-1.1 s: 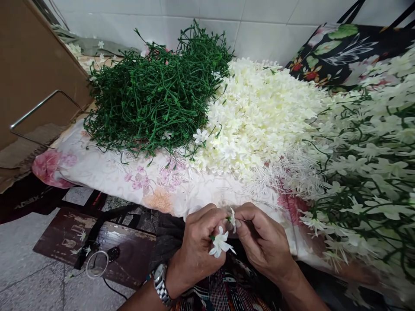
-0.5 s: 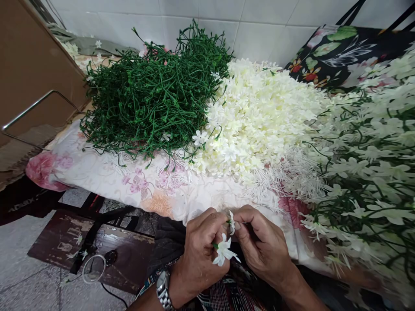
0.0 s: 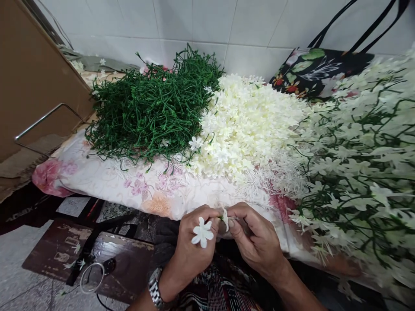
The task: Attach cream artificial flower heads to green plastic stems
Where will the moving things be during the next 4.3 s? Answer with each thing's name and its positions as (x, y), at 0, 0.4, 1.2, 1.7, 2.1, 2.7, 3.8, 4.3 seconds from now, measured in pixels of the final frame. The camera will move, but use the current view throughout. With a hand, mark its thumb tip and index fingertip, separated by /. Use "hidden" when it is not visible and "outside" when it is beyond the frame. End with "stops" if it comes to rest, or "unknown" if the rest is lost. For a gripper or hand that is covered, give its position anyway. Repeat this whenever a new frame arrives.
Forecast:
green stem with cream flowers: (210, 227) (214, 242) (219, 237) (220, 237) (218, 232) (209, 232) (220, 233) (214, 233)
left hand: (219, 217)/(224, 227) (216, 226)/(227, 228) (219, 227)/(226, 227) (220, 225)/(224, 234) (217, 220)/(226, 226) (219, 227)/(223, 242) (216, 229)/(221, 241) (217, 224)/(225, 227)
right hand: (232, 219)/(227, 219) (235, 226)/(232, 229) (233, 218)/(230, 224) (232, 217)/(228, 224) (232, 217)/(229, 223) (238, 231)/(233, 228) (234, 222)/(229, 228) (233, 222)/(231, 228)

